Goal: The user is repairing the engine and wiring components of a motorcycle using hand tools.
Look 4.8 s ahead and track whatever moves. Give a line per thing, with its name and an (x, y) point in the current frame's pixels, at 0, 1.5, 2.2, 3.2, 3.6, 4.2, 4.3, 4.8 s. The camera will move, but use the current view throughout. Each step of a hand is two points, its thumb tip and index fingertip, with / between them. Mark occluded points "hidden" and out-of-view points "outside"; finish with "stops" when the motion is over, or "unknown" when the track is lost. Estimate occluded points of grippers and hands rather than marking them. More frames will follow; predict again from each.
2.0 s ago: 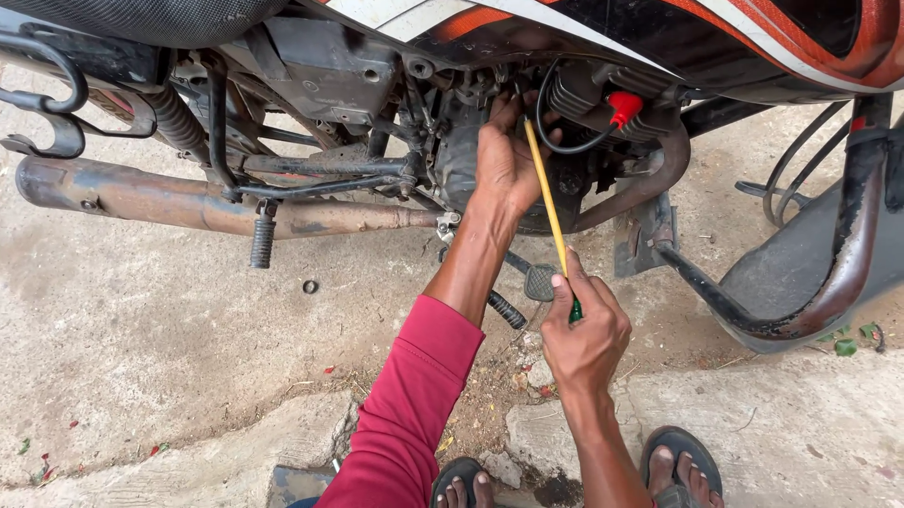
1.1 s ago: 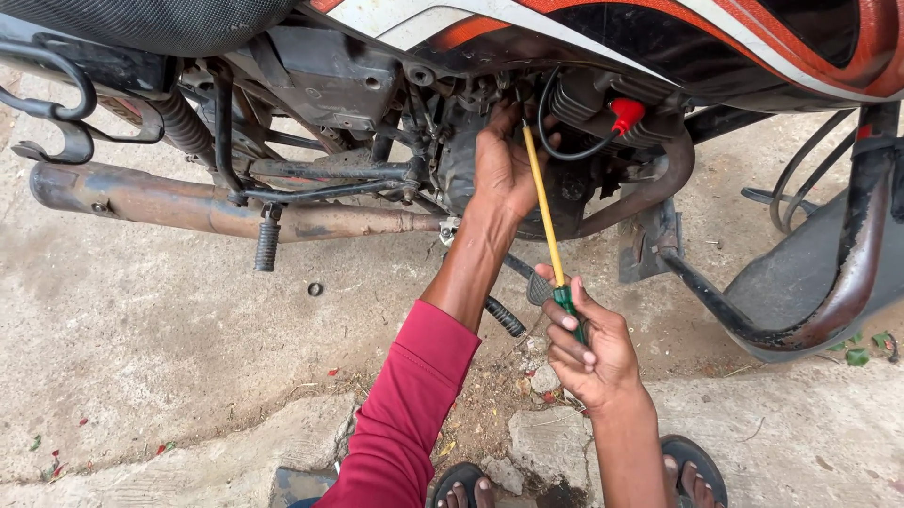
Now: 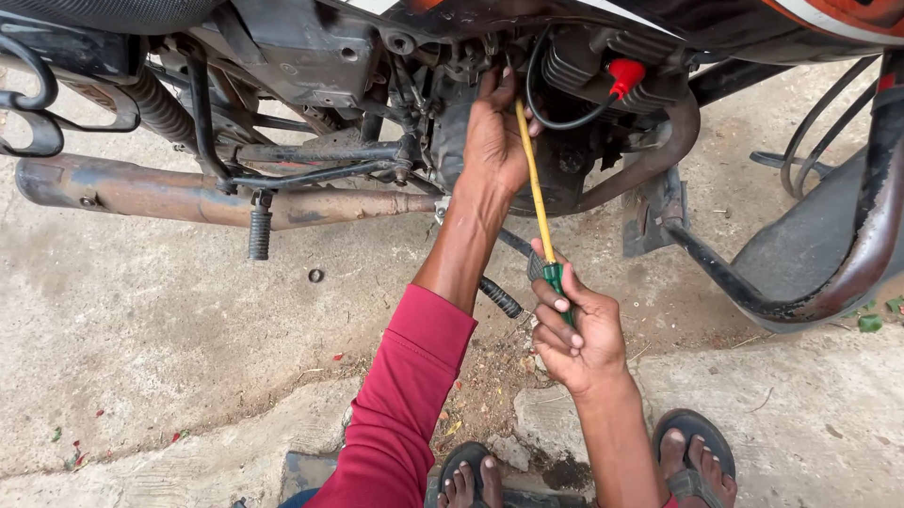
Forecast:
yellow screwdriver shaft: (534, 176) (552, 168) (561, 166) (338, 105) (400, 119) (423, 106) (446, 131) (476, 153)
green screwdriver handle: (561, 298) (592, 306) (602, 309) (587, 317) (523, 327) (524, 313) stops
left hand: (511, 75)/(510, 66) (507, 52)/(517, 57) (513, 66)/(522, 60) (254, 15)/(363, 108) (323, 16)/(378, 58) (374, 32)/(419, 71) (403, 50)/(444, 88) (436, 85)/(477, 126)
right hand: (570, 267)/(539, 246) (584, 263)/(567, 243) (594, 266)/(580, 245) (587, 324)/(546, 286) (523, 288)/(479, 260) (522, 271)/(487, 251) (517, 269)/(484, 250) (529, 268)/(492, 271)

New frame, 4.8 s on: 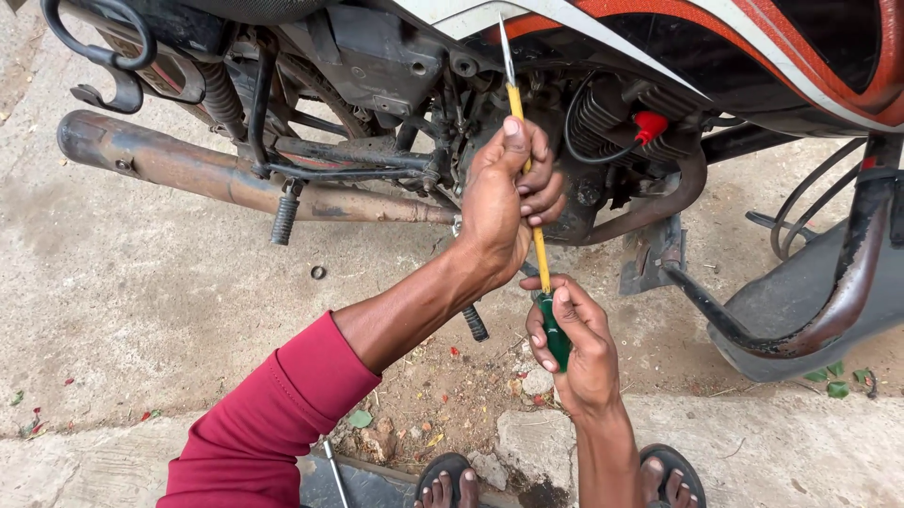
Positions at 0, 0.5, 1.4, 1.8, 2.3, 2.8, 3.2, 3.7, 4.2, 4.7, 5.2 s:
yellow screwdriver shaft: (530, 178) (544, 197) (527, 196) (533, 199) (530, 188) (543, 186) (530, 210) (536, 207) (543, 208) (546, 193) (545, 188)
green screwdriver handle: (555, 332) (551, 336) (510, 330) (528, 345) (543, 329) (555, 329) (530, 352) (539, 348) (530, 349) (545, 343) (547, 340)
left hand: (507, 114)/(538, 154) (547, 161)/(557, 175) (536, 149)/(541, 155) (532, 155)/(534, 164) (526, 136)/(528, 143) (545, 131)/(550, 133) (533, 157)/(539, 169) (537, 155)/(542, 173) (545, 153)/(549, 164) (542, 139)/(545, 146) (546, 132)/(554, 144)
right hand: (563, 287)/(525, 287) (549, 269)/(527, 261) (528, 277)/(506, 302) (537, 281)/(520, 310) (555, 230)/(520, 246) (559, 236)/(546, 252) (537, 260)/(524, 277) (544, 250)/(531, 272) (553, 245)/(539, 269) (555, 235)/(543, 262) (555, 237)/(544, 257)

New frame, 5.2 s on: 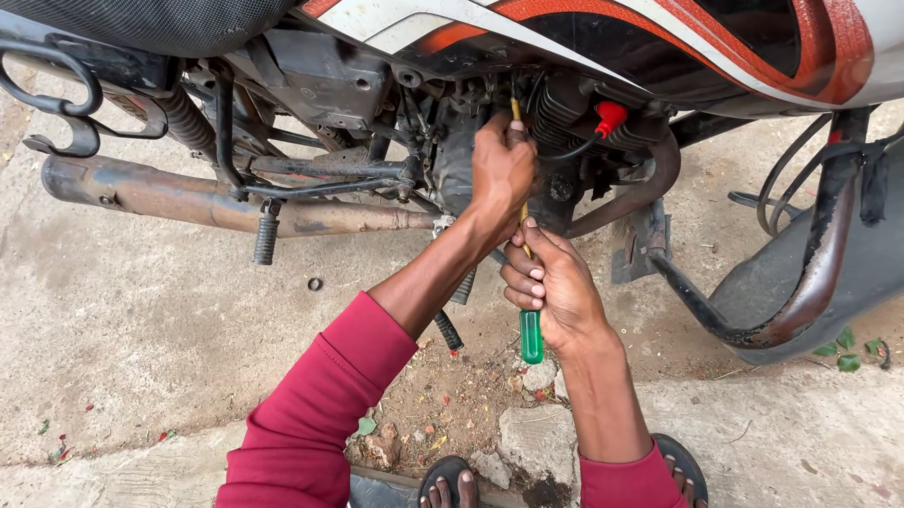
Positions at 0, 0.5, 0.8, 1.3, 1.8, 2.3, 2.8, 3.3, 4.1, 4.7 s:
yellow screwdriver shaft: (521, 174) (522, 173) (512, 179) (522, 173) (534, 181) (524, 183) (542, 177) (500, 199) (482, 198) (520, 190)
green screwdriver handle: (531, 327) (528, 331) (531, 323) (530, 314) (537, 321) (542, 334) (548, 329) (521, 350) (543, 286) (563, 305)
left hand: (519, 117)/(529, 128) (518, 124)/(522, 123) (506, 137)/(513, 134) (522, 134)/(528, 122) (532, 141)/(533, 122) (515, 125)/(523, 138) (539, 129)/(542, 131) (495, 155)/(499, 152) (449, 139)/(438, 114) (465, 106)/(464, 100)
right hand: (532, 222)/(522, 244) (532, 220)/(523, 242) (520, 223)/(514, 240) (530, 214)/(521, 230) (538, 222)/(528, 242) (533, 227)/(524, 255) (551, 222)/(540, 247) (509, 255)/(502, 281) (520, 277)/(508, 275) (549, 271)/(536, 282)

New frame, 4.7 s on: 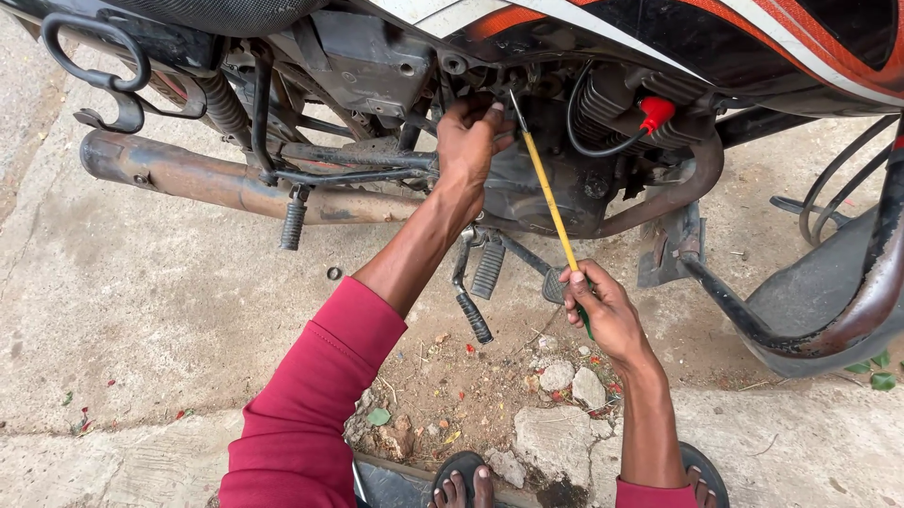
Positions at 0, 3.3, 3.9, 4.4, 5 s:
left hand: (495, 104)/(494, 98) (529, 102)/(523, 108) (512, 106)/(513, 114) (512, 110)/(508, 109) (498, 105)/(503, 101)
right hand: (572, 274)/(558, 285) (777, 399)/(769, 407) (513, 120)/(506, 124) stops

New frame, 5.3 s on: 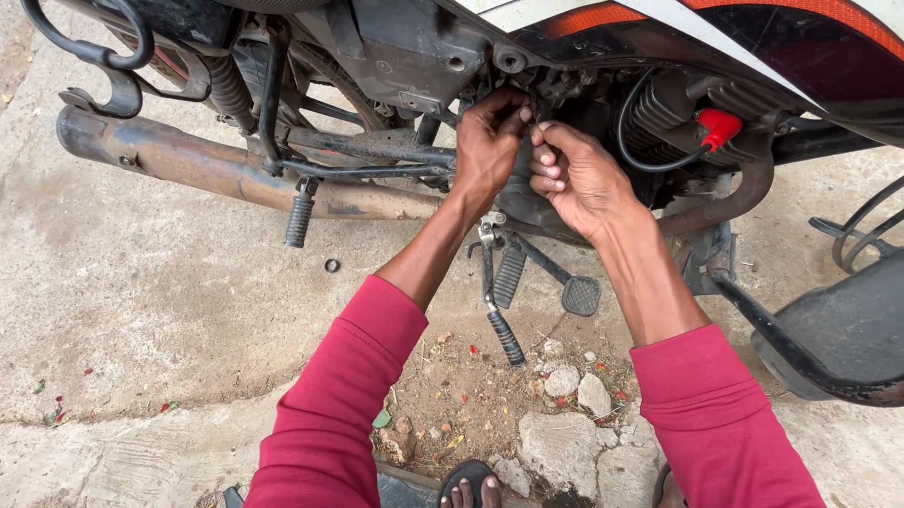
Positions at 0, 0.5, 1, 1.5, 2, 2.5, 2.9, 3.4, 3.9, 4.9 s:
left hand: (526, 110)/(533, 104) (523, 115)/(531, 107) (531, 117)/(531, 128) (516, 120)/(513, 128) (533, 120)/(532, 128) (527, 121)/(532, 124) (536, 126)/(542, 119) (535, 115)/(519, 104) (518, 119)/(517, 118) (512, 104)/(525, 111)
right hand: (540, 130)/(542, 143) (537, 131)/(526, 153) (541, 119)/(526, 91) (536, 113)/(517, 129) (535, 126)/(526, 132) (542, 120)/(538, 126) (530, 129)/(526, 124) (529, 136)/(514, 125) (532, 127)/(524, 135) (539, 118)/(532, 109)

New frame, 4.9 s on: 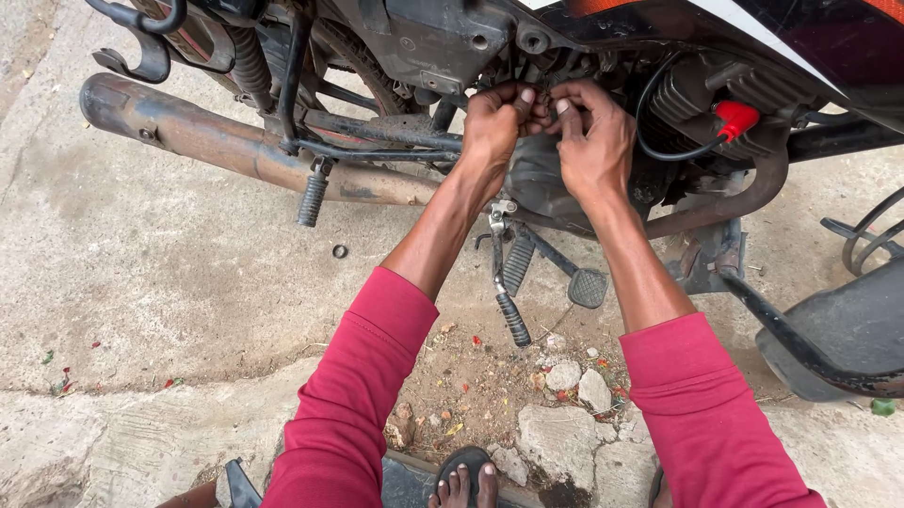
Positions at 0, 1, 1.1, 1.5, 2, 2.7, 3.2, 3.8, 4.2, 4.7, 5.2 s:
left hand: (532, 88)/(545, 96) (534, 99)/(539, 98) (537, 108)/(540, 101) (533, 107)/(524, 113) (527, 96)/(532, 88) (534, 106)/(529, 84) (542, 111)/(532, 99) (518, 102)/(529, 94) (529, 101)/(535, 106) (556, 104)/(550, 106) (556, 116)/(555, 102)
right hand: (560, 103)/(553, 94) (555, 107)/(553, 96) (545, 114)/(543, 109) (544, 112)/(538, 125) (546, 116)/(541, 130) (559, 105)/(552, 84) (546, 111)/(546, 100) (566, 100)/(561, 101) (565, 133)/(556, 135) (578, 101)/(575, 113) (565, 111)/(565, 112)

